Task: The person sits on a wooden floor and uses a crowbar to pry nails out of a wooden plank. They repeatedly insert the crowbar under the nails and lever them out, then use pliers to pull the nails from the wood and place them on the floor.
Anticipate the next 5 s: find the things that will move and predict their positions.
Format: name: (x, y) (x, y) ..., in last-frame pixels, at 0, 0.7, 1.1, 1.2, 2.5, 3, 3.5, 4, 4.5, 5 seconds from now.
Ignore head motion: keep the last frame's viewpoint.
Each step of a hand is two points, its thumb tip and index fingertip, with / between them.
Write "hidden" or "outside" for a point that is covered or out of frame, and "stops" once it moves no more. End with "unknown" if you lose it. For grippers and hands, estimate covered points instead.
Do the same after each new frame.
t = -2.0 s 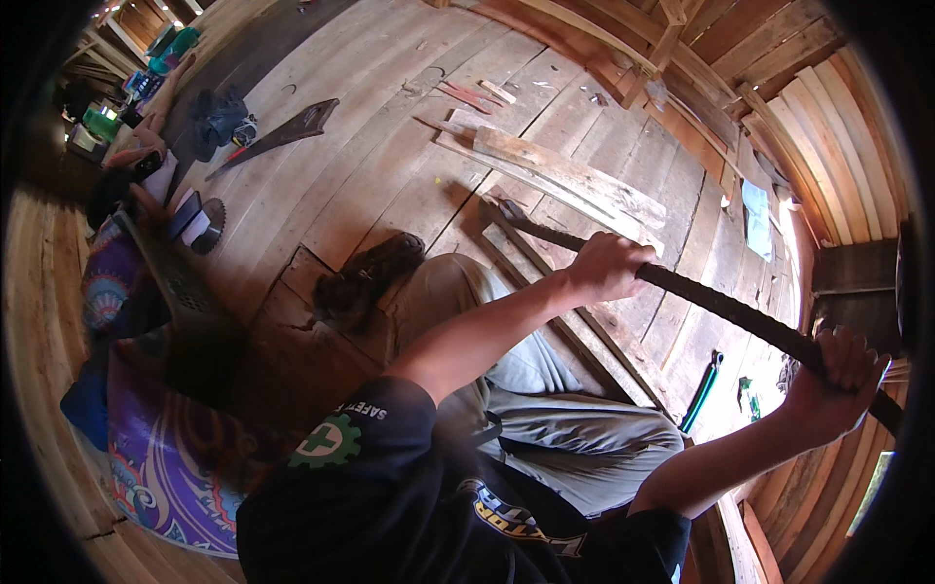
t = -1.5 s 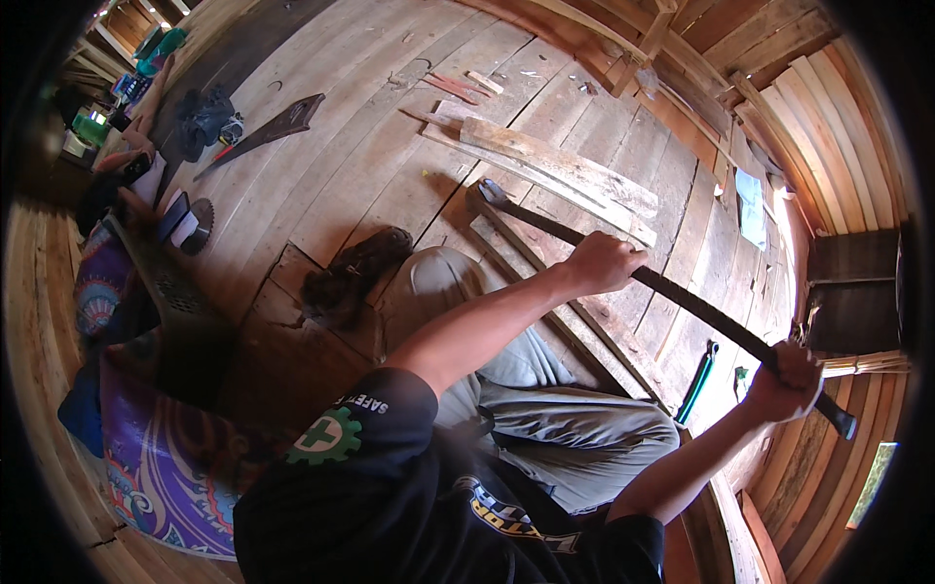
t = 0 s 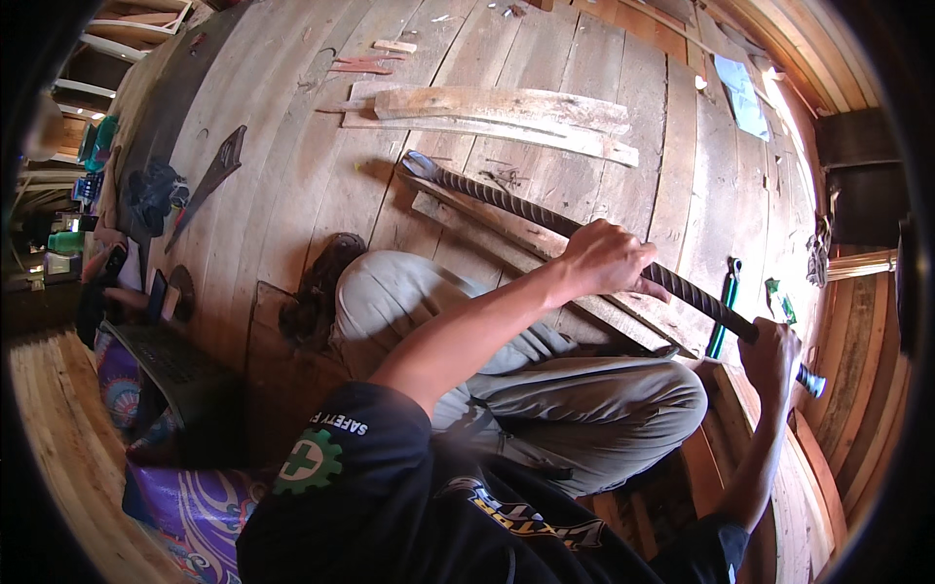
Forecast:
ribbed steel crowbar: (621, 257) (584, 265) (572, 257) (570, 256) (670, 246) (716, 212) (698, 217) (711, 269) (718, 282) (677, 298)
left hand: (661, 301)/(621, 267) (589, 213)/(588, 191) (400, 171)/(422, 158) (400, 169)/(419, 158) (604, 232)/(599, 211) (662, 235)/(647, 218) (664, 231)/(642, 218) (656, 272)/(647, 243) (681, 296)/(665, 254) (736, 343)/(714, 317)
right hand: (744, 337)/(750, 339) (707, 353)/(712, 352) (698, 349)/(704, 350) (698, 348)/(704, 350) (828, 347)/(829, 345) unknown

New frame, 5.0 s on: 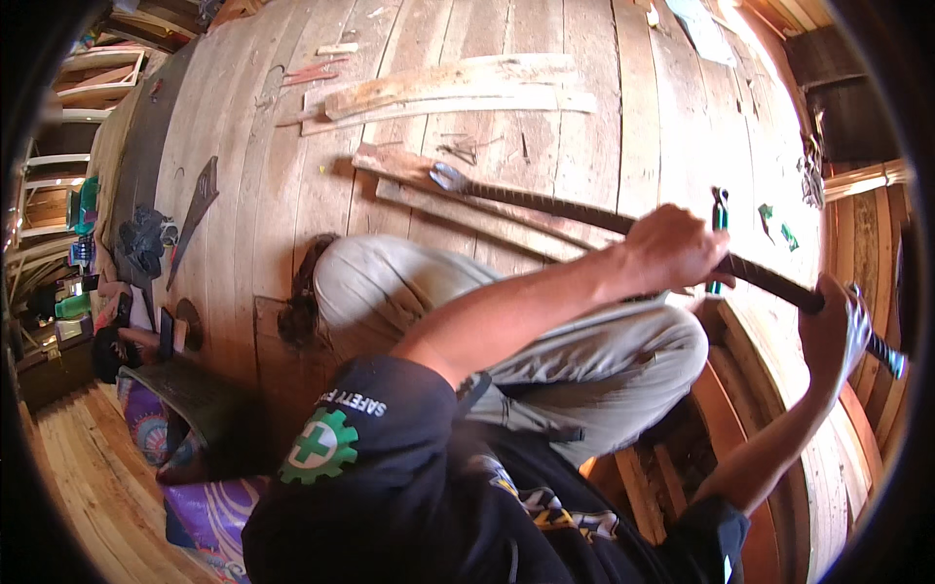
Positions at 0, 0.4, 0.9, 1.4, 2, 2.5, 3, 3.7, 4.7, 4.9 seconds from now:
ribbed steel crowbar: (657, 237) (640, 242) (638, 252) (628, 250) (650, 259) (727, 266) (735, 158) (730, 224) (679, 260) (680, 257)
left hand: (727, 275)/(700, 251) (701, 282)/(696, 269) (457, 139)/(463, 122) (451, 175)/(453, 165) (563, 201)/(565, 159) (650, 253)/(642, 230) (632, 184)/(620, 183) (715, 253)/(703, 211) (700, 293)/(707, 263) (542, 186)/(553, 164)
right hand: (820, 294)/(824, 301) (775, 315)/(777, 320) (729, 320)/(747, 322) (724, 316)/(732, 314) (753, 320)/(758, 324) unknown

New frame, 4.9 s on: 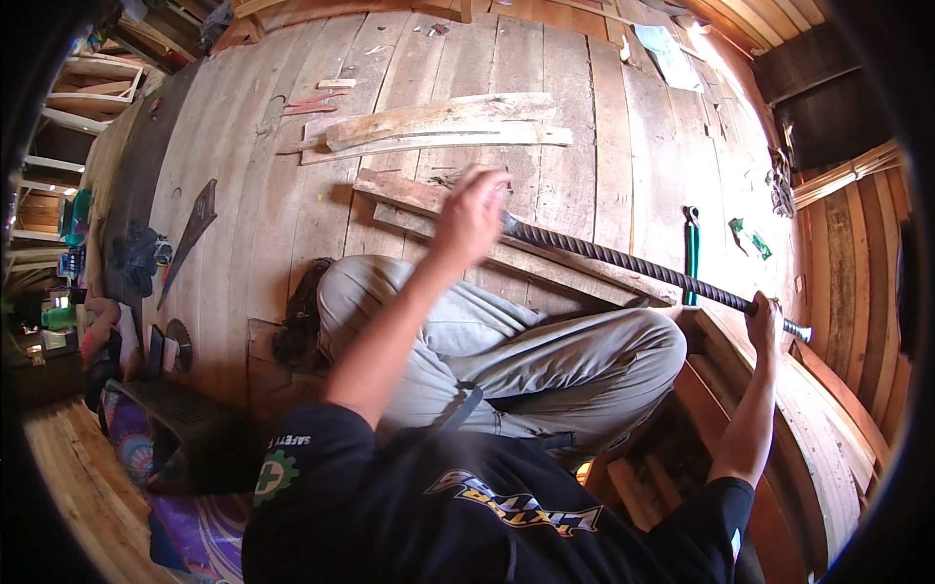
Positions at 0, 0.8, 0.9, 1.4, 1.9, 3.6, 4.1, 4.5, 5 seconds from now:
ribbed steel crowbar: (650, 269) (638, 268) (640, 267) (644, 259) (706, 217) hidden (642, 155) (642, 185) (640, 197)
wooden plank with attached batten: (511, 241) (511, 241) (511, 241) (511, 241) (506, 238) (434, 218) (432, 219) (433, 217) (440, 210)
left hand: (514, 207)/(522, 187) (472, 210)/(476, 206) (465, 210)/(469, 207) (461, 225)/(482, 196) (464, 234)/(475, 207) (394, 223)/(391, 194) (394, 225)/(390, 196) (391, 223)/(388, 197) (677, 243)/(675, 166)
right hand: (753, 307)/(757, 308) (744, 304)/(746, 305) (744, 303)/(747, 302) (769, 296)/(770, 297) (876, 276)/(880, 275) unknown

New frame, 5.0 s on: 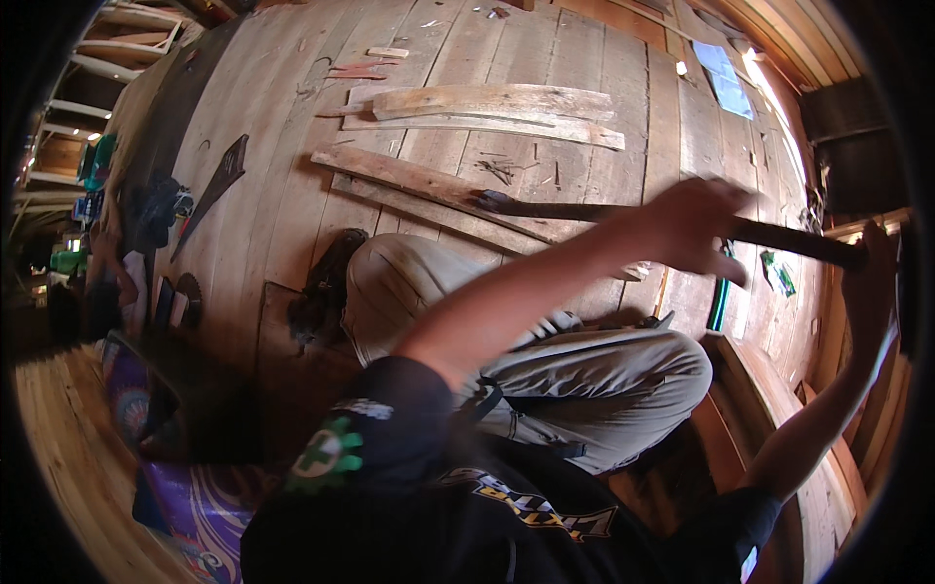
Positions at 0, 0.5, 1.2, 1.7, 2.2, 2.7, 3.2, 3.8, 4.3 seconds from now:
ribbed steel crowbar: (694, 222) (679, 240) (690, 250) (688, 277) (682, 272) (606, 307) (623, 282) (667, 321) (745, 320)
left hand: (732, 278)/(740, 200) (776, 290)/(764, 268) (762, 295)/(753, 282) (734, 313)/(729, 314) (733, 303)/(732, 304) (681, 316)/(679, 315) (703, 325)/(707, 306) (585, 311)/(590, 271) (720, 332)/(721, 301)

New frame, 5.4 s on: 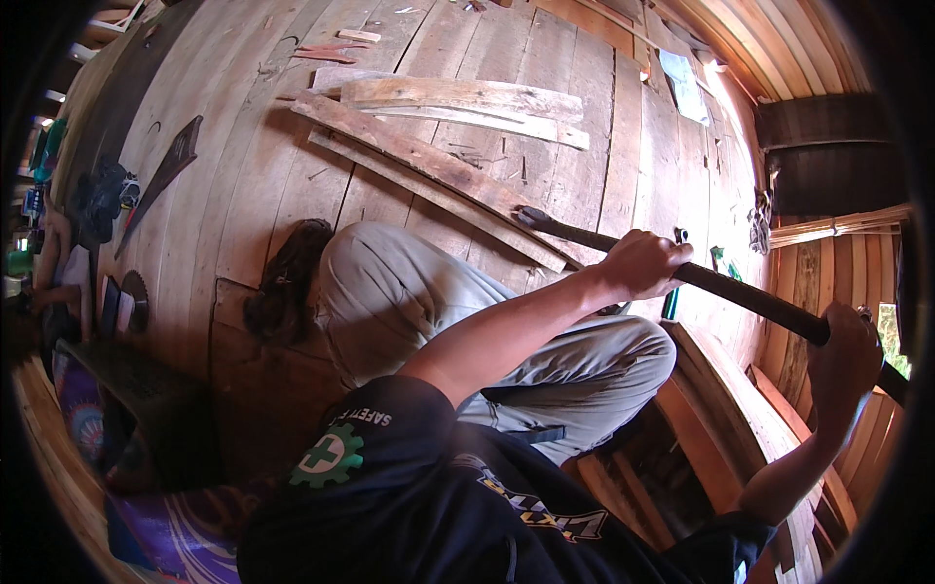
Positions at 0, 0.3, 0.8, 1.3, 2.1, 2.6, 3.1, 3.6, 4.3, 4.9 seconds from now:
ribbed steel crowbar: (716, 283) (712, 283) (700, 281) (696, 270) (659, 296) (640, 286) (638, 279) (653, 273) (757, 260) (759, 232)
wooden plank with attached batten: (456, 177) (456, 177) (446, 173) (434, 218) (431, 216) (437, 216) (446, 209) (446, 209) (444, 211) (427, 203)
left hand: (680, 279)/(681, 258) (683, 287)/(672, 260) (406, 177)/(421, 140) (384, 219)/(387, 184) (385, 220)/(374, 181) (386, 225)/(374, 183) (456, 216)/(472, 191) (494, 225)/(509, 216) (475, 214)/(474, 183) (452, 209)/(461, 199)
right hand: (829, 331)/(832, 330) (819, 328)/(823, 330) (793, 320)/(794, 322) (794, 292)/(800, 293) (759, 324)/(764, 329) (719, 306)/(721, 310) (715, 304)/(718, 308) (738, 301)/(741, 304) (845, 275)/(847, 274) (840, 240)/(845, 238)

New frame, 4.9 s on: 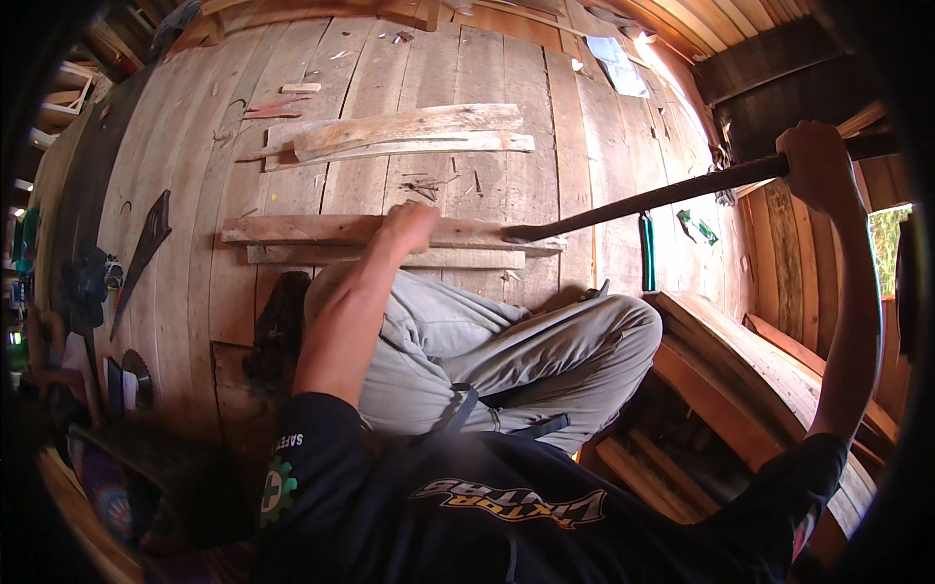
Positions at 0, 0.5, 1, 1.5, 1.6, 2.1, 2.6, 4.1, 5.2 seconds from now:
ribbed steel crowbar: (709, 182) (671, 189) (633, 232) (629, 257) (625, 257) (627, 248) (597, 249) (681, 201) (661, 295)
wooden plank with attached batten: (392, 234) (355, 234) (354, 252) (365, 261) (359, 262) (360, 244) (354, 242) (349, 238) (280, 87)
left hand: (418, 235)/(424, 224) (363, 232)/(374, 221) (266, 203)/(257, 208) (262, 208)/(253, 210) (255, 212)/(247, 212) (267, 202)/(261, 208) (272, 199)/(265, 207) (450, 249)/(450, 226) (282, 93)/(258, 65)
right hand: (791, 164)/(794, 161) (751, 171)/(757, 173) (755, 220)/(758, 216) (772, 242)/(777, 239) (761, 243)/(765, 243) (702, 239)/(707, 244) (666, 258)/(670, 260) (765, 224)/(767, 224) (698, 326)/(709, 317)

